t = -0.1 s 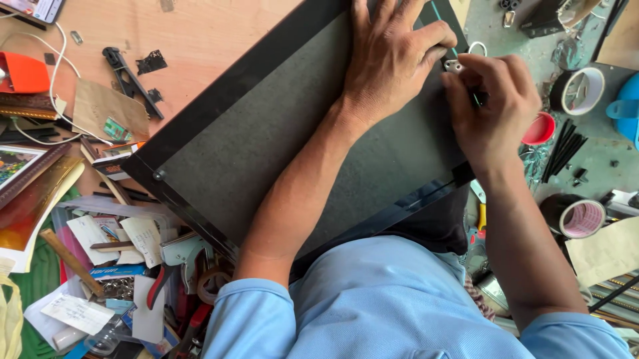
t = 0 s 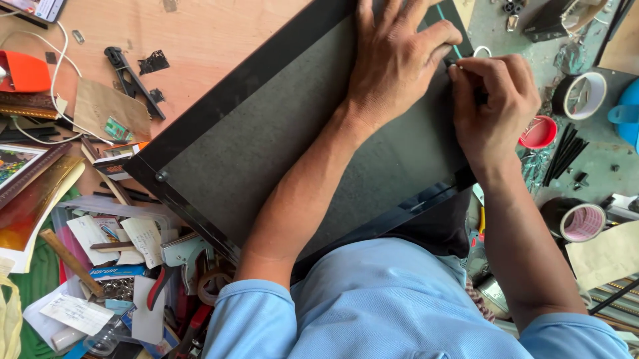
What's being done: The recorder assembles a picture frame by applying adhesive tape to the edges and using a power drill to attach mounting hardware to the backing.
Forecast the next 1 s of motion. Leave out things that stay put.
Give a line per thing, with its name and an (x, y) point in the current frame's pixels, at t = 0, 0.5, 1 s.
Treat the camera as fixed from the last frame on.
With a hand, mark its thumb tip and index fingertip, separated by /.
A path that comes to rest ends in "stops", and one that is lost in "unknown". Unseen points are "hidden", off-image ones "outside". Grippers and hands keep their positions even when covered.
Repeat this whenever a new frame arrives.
left hand: (451, 46)/(452, 40) (443, 40)/(449, 31) (447, 33)/(449, 31)
right hand: (459, 78)/(466, 71) (469, 75)/(468, 71) (543, 74)/(524, 79)

